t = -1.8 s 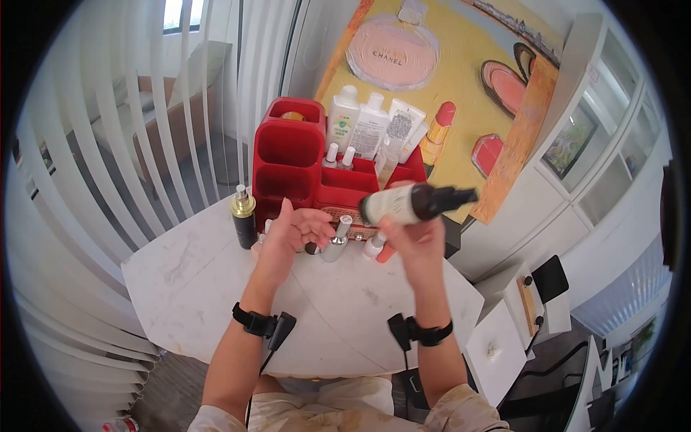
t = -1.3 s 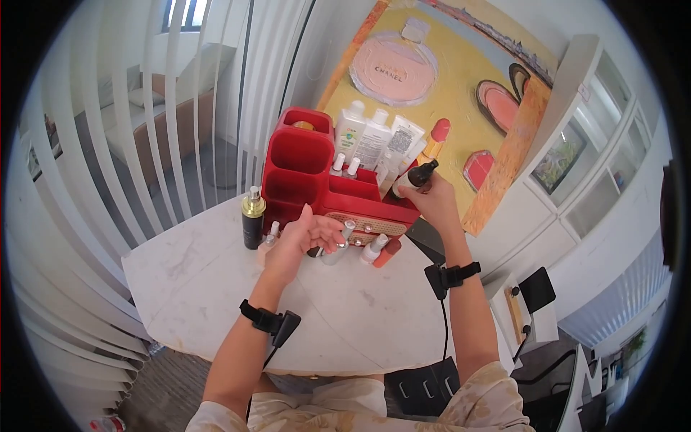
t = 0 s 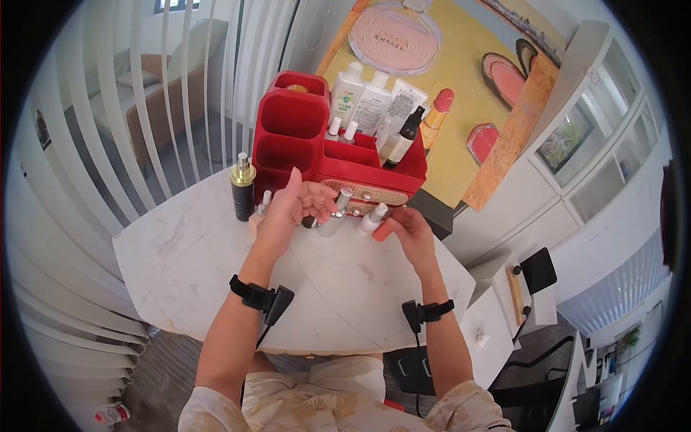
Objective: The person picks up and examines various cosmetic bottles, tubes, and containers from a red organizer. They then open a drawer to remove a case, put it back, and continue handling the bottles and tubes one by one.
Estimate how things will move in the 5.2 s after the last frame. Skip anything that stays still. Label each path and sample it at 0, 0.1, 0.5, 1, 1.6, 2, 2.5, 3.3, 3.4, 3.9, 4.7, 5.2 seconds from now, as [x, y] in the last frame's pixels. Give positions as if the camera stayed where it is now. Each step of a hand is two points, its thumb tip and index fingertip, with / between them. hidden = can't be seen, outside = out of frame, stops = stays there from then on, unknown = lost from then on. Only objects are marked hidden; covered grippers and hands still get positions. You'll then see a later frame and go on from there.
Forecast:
orange bottle with brown cap: [385, 229] [393, 226] [389, 217] [348, 213] [330, 208] [326, 211] [323, 213] [327, 209] stops
left hand: [290, 168]/[333, 197] [289, 169]/[333, 198] [289, 168]/[332, 197] [328, 192]/[338, 185] [317, 186]/[322, 178] [316, 186]/[326, 185] [319, 186]/[328, 183] [312, 183]/[326, 187] [312, 184]/[326, 188] [310, 188]/[324, 187] [322, 195]/[333, 185] [321, 193]/[333, 187]
right hand: [391, 222]/[396, 209] [403, 216]/[404, 206] [409, 195]/[381, 197] [361, 188]/[333, 200] [329, 221]/[323, 200] [339, 213]/[320, 202] [333, 217]/[318, 202] [338, 212]/[318, 200] [336, 214]/[318, 200] [342, 213]/[321, 200] [336, 217]/[323, 199] [334, 218]/[323, 199]

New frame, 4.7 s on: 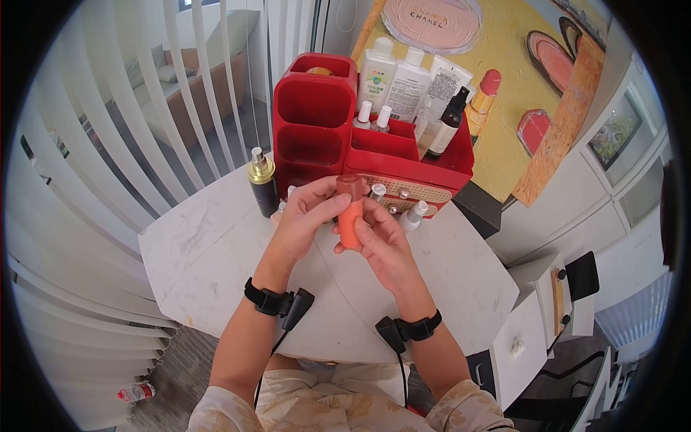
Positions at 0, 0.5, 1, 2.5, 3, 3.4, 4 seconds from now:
orange bottle with brown cap: [350, 214] [350, 214] [354, 221] [456, 143] stops
white pump bottle with silver collar: [412, 217] [412, 217] [412, 217] [412, 217] [412, 217] [406, 224] [364, 214]
left hand: [344, 196]/[359, 183] [342, 194]/[359, 185] [302, 166]/[345, 173] [289, 158]/[351, 191] [292, 160]/[352, 193] [291, 159]/[351, 190] [328, 175]/[355, 177]
right hand: [361, 222]/[348, 198] [359, 222]/[348, 198] [358, 238]/[342, 205] [455, 145]/[470, 122] [431, 214]/[445, 197] [404, 226]/[413, 206] [378, 195]/[360, 184]

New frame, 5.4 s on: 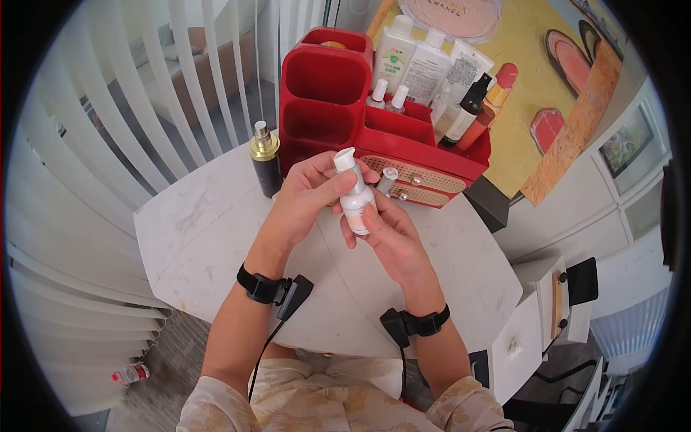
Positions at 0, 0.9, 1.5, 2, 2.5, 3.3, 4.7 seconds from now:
white pump bottle with silver collar: [354, 194] [345, 195] [347, 194] [361, 192] [368, 188] stops
left hand: [353, 173]/[361, 169] [350, 173]/[355, 169] [350, 170]/[356, 166] [350, 167]/[351, 170] [349, 167]/[346, 170] [348, 175]/[347, 165] [348, 167]/[352, 142]
right hand: [368, 206]/[345, 188] [359, 214]/[347, 189] [366, 206]/[344, 192] [384, 196]/[349, 186] [389, 194]/[366, 175] [372, 202]/[374, 174] [378, 199]/[369, 169]

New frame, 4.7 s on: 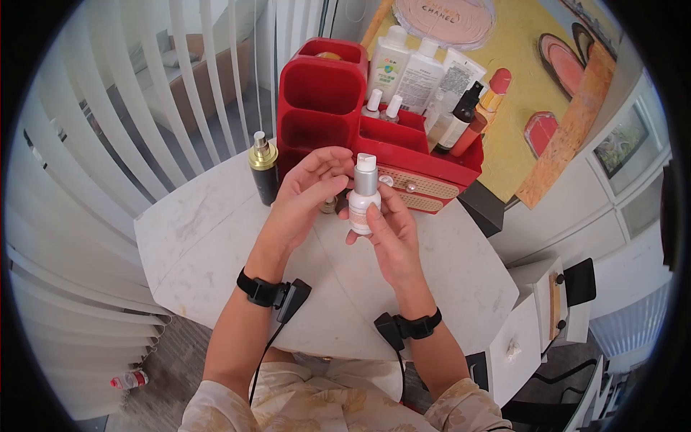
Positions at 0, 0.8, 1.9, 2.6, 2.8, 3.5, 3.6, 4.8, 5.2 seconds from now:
white pump bottle with silver collar: [364, 197] [487, 152] [470, 148] stops
shiny silver bottle: [384, 184] hidden [366, 206] [373, 231] [365, 233] [339, 210] [340, 210] [343, 211] [350, 209]
left hand: [344, 176]/[348, 152] [323, 162]/[349, 164] [317, 159]/[347, 164] [341, 169]/[365, 166] [356, 185]/[370, 177] [320, 154]/[346, 154] [322, 154]/[351, 157] [349, 183]/[359, 155] [312, 157]/[331, 153]
right hand: [373, 207]/[364, 177] [472, 158]/[489, 139] [373, 201]/[385, 177] [393, 173]/[355, 186] [378, 174]/[343, 194] [367, 200]/[325, 211] [368, 198]/[325, 213] [371, 200]/[331, 213] [380, 199]/[332, 207]

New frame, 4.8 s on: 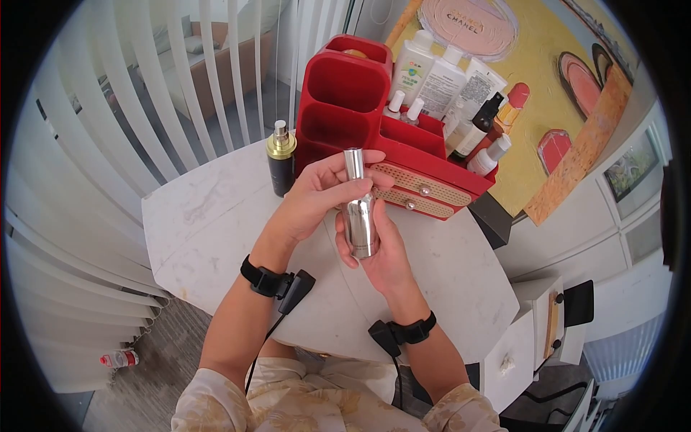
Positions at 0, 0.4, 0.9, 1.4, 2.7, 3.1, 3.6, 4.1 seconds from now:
shiny silver bottle: [360, 206] [366, 205] [374, 204] [376, 202] [370, 205] [366, 214] [358, 210] [363, 208]
left hand: [368, 179]/[379, 153] [334, 149]/[352, 147] [342, 150]/[343, 168] [351, 150]/[358, 167] [347, 158]/[364, 159] [348, 163]/[374, 163] [355, 170]/[355, 166] [359, 165]/[365, 161]
right hand: [387, 199]/[345, 208] [396, 198]/[347, 202] [404, 199]/[353, 201] [405, 197]/[358, 198] [397, 200]/[355, 203] [392, 198]/[341, 220] [380, 202]/[342, 213] [383, 201]/[348, 210]

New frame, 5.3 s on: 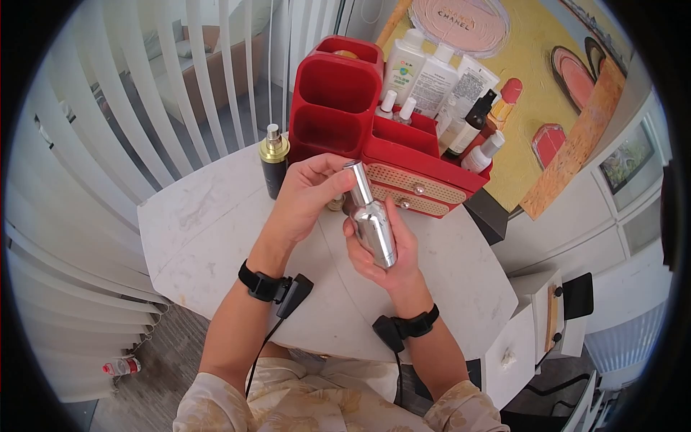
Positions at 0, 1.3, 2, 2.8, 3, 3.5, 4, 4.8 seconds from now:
shiny silver bottle: [370, 217] [375, 215] [447, 184] [412, 112] [403, 108] [397, 107] stops
small amber bottle with black cap: hidden [349, 199] [349, 199] [349, 199] [349, 199] [349, 199] [356, 203] [380, 193]
left hand: [348, 174]/[356, 167] [354, 174]/[364, 164] [335, 147]/[329, 185] [327, 145]/[329, 184] [324, 143]/[327, 183] [318, 139]/[327, 166] [319, 140]/[328, 169] [378, 198]/[387, 185]
right hand: [391, 197]/[350, 221] [396, 201]/[356, 216] [463, 196]/[433, 167] [391, 122]/[409, 104] [386, 119]/[407, 102] [409, 159]/[422, 138] [365, 207]/[363, 187] [406, 173]/[404, 145]

